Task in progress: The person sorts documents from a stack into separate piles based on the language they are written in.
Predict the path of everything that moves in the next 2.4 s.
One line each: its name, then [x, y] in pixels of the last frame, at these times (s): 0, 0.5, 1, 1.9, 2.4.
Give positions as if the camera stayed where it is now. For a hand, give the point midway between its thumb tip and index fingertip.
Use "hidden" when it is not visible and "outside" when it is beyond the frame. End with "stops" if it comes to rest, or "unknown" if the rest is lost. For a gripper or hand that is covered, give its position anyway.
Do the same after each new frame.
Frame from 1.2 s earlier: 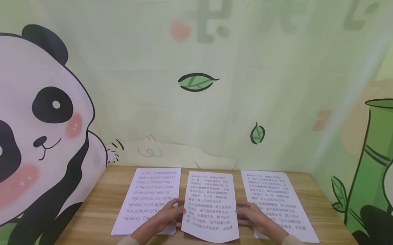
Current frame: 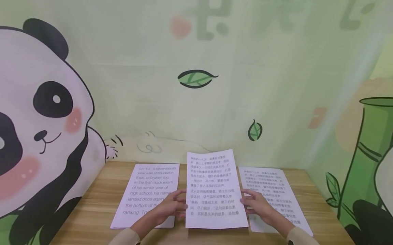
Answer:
sheet of paper with Chinese text: [214, 189] [222, 188] [240, 190] [267, 193] [274, 197]
left hand: [187, 193] [196, 193] [213, 193] [240, 193] [247, 195]
right hand: [235, 189] [243, 190] [260, 190] [283, 194] [290, 196]

